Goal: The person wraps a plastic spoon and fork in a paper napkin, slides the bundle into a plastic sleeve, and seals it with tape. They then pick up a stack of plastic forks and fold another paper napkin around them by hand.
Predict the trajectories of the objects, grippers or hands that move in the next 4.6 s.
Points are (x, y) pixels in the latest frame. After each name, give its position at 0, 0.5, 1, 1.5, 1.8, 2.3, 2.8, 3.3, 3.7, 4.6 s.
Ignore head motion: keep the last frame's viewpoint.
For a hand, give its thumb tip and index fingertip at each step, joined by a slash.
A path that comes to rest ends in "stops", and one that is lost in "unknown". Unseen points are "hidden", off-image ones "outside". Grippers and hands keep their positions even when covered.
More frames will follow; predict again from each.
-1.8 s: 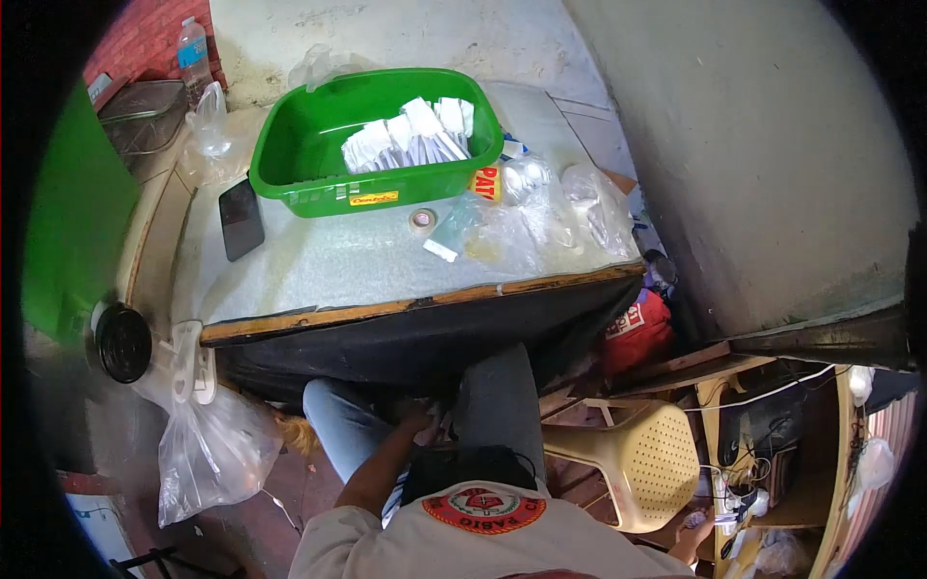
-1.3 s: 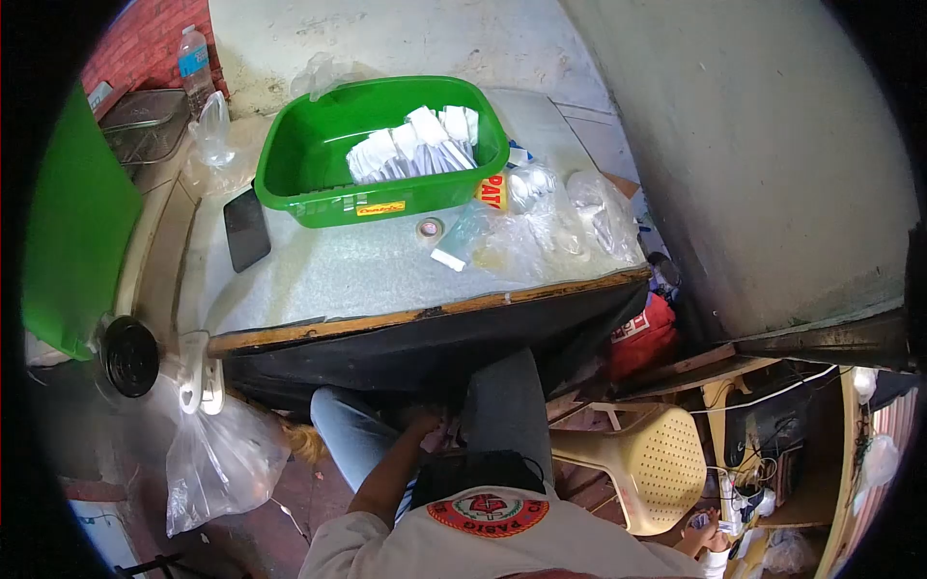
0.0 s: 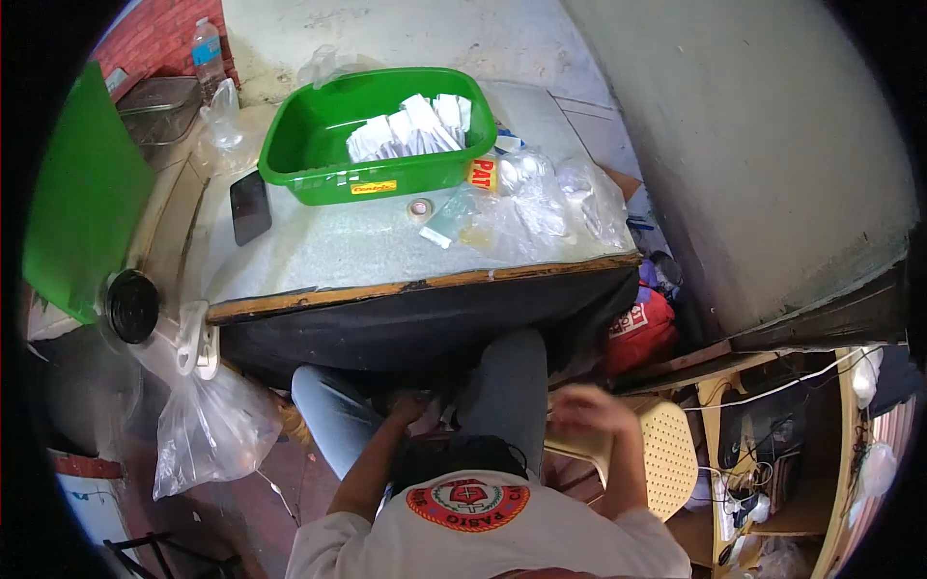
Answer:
white paper napkin: (508, 143) (508, 143) (508, 143) (505, 135) (514, 134) (439, 321) (420, 337) (438, 358) (454, 380) (453, 377)
folded banknotes: (426, 418) (455, 416) (466, 408) (458, 411) (454, 413) (439, 411) (439, 411) (439, 411) (439, 411) hidden
left hand: (434, 399)/(426, 398) (440, 403)/(438, 393) (454, 405)/(453, 397) (447, 403)/(446, 401) (446, 402)/(441, 400) (457, 356)/(460, 334) (416, 345)/(414, 331) (434, 366)/(434, 355) (443, 379)/(445, 366) (437, 359)/(443, 347)
right hand: (557, 408)/(561, 410) (468, 239)/(467, 221) (526, 177)/(528, 167) (506, 151)/(511, 146) (528, 131)/(528, 126) (470, 328)/(470, 319) (452, 369)/(451, 365) (449, 358)/(446, 337) (449, 369)/(448, 351) (446, 355)/(453, 345)

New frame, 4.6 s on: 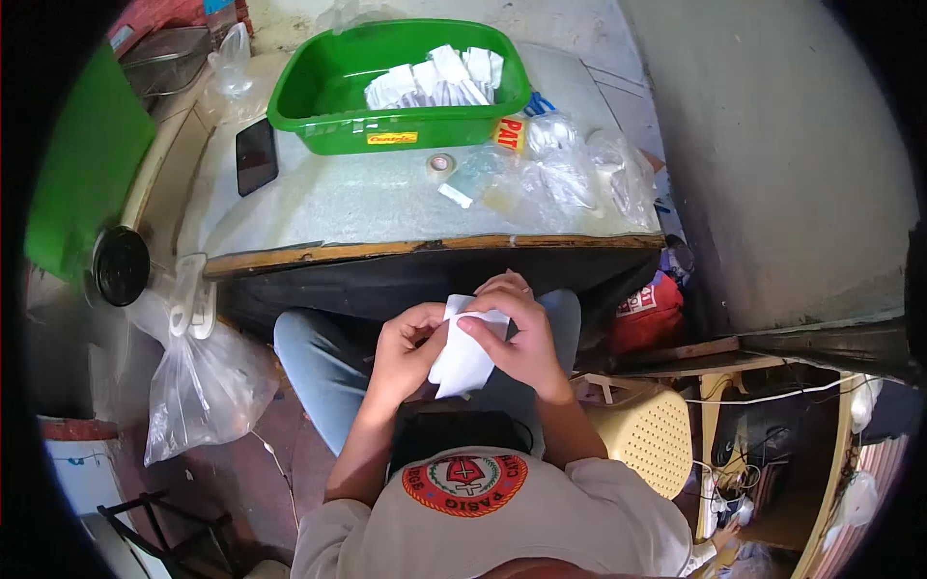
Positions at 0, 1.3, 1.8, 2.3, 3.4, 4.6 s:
white paper napkin: (466, 349) (470, 353) (471, 356) (472, 361) (469, 363) (474, 381)
left hand: (450, 328)/(458, 316) (449, 337)/(456, 311) (448, 341)/(456, 311) (460, 339)/(463, 317) (457, 339)/(458, 321) (470, 357)/(480, 337)
right hand: (462, 325)/(470, 315) (460, 316)/(467, 307) (462, 319)/(469, 303) (465, 321)/(476, 315) (481, 311)/(482, 306) (485, 321)/(484, 313)

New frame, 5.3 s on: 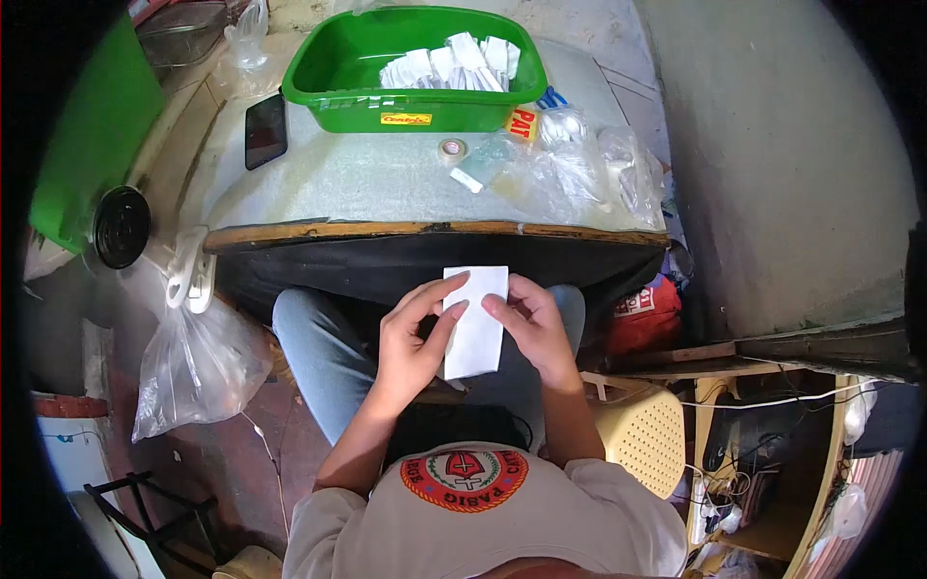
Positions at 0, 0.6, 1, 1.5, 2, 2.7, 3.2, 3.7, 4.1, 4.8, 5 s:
white paper napkin: (474, 321) (483, 324) (486, 326) (483, 311) (481, 302) (480, 302) (481, 302) (477, 299) (481, 297) (474, 294) (473, 296)
left hand: (458, 311)/(459, 279) (464, 317)/(458, 284) (465, 320)/(463, 284) (470, 320)/(458, 272) (463, 312)/(450, 268) (464, 317)/(450, 266) (470, 327)/(451, 267) (469, 326)/(447, 261) stops
right hand: (486, 301)/(484, 294) (497, 284)/(496, 283) (506, 269)/(505, 269) (496, 278)/(493, 270) (494, 287)/(496, 288) (497, 297)/(497, 290) (498, 296)/(498, 292) (500, 301)/(498, 299) (503, 304)/(502, 303) (514, 303)/(514, 291) (512, 315)/(508, 305)

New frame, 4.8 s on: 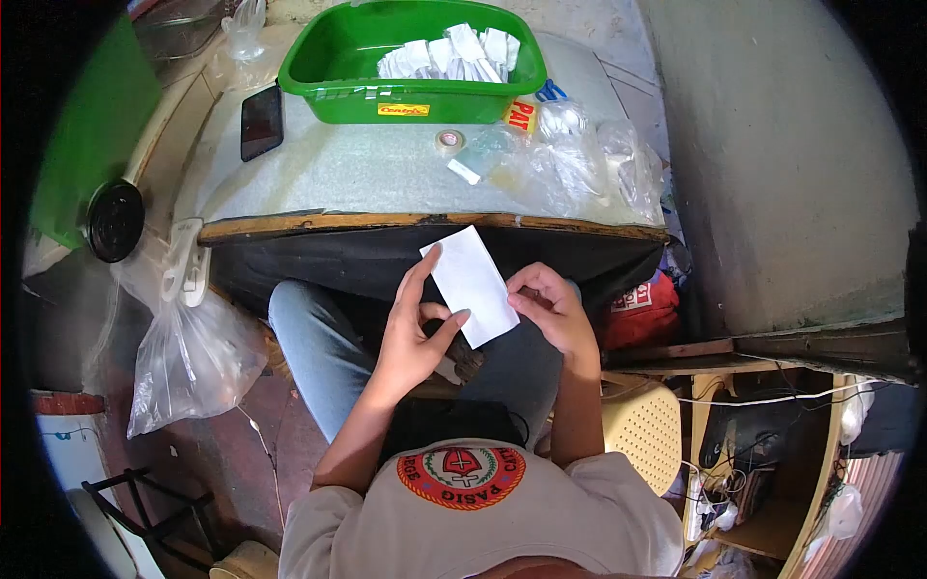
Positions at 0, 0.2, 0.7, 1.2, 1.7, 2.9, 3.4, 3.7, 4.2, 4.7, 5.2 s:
white paper napkin: (471, 287) (470, 289) (476, 294) (478, 293) (476, 297) (487, 313) (491, 318) (485, 322) (468, 339) (461, 330) (465, 321)
left hand: (460, 317)/(437, 251) (459, 318)/(436, 252) (464, 323)/(444, 255) (464, 326)/(445, 256) (461, 329)/(444, 257) (464, 342)/(461, 271) (467, 346)/(465, 274) (472, 342)/(481, 288) (482, 325)/(490, 303) (479, 318)/(481, 287) (460, 304)/(469, 278)
right hand: (511, 296)/(511, 284) (509, 308)/(505, 298) (510, 325)/(503, 305) (511, 329)/(501, 282) (515, 350)/(500, 286) (508, 316)/(502, 296) (512, 316)/(505, 269) (507, 319)/(500, 269) (489, 333)/(479, 281) (482, 310)/(482, 273) (486, 302)/(492, 276)

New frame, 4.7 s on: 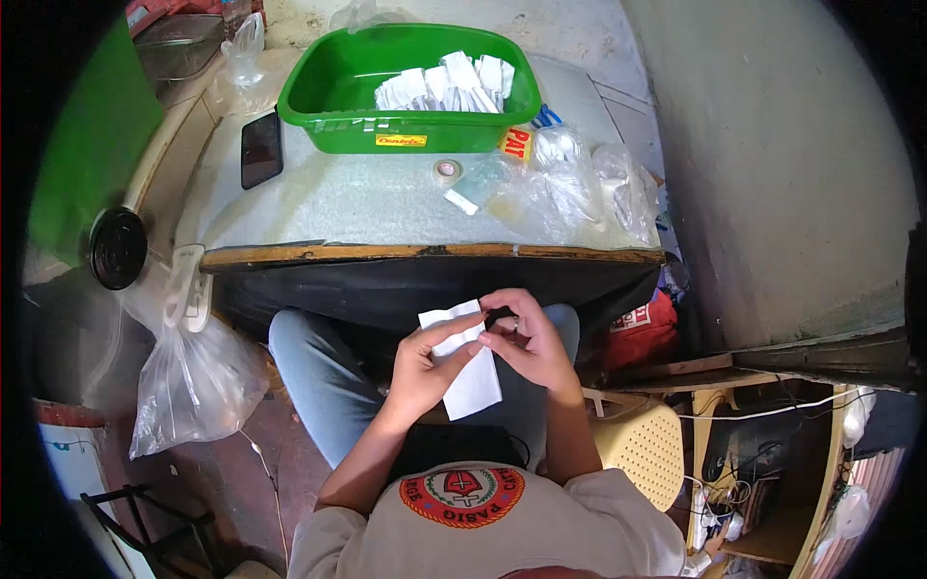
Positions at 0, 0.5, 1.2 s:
left hand: (479, 349)/(481, 318) (461, 336)/(469, 311) (463, 340)/(461, 322)
right hand: (482, 341)/(482, 305) (485, 333)/(491, 307) (475, 345)/(474, 330)

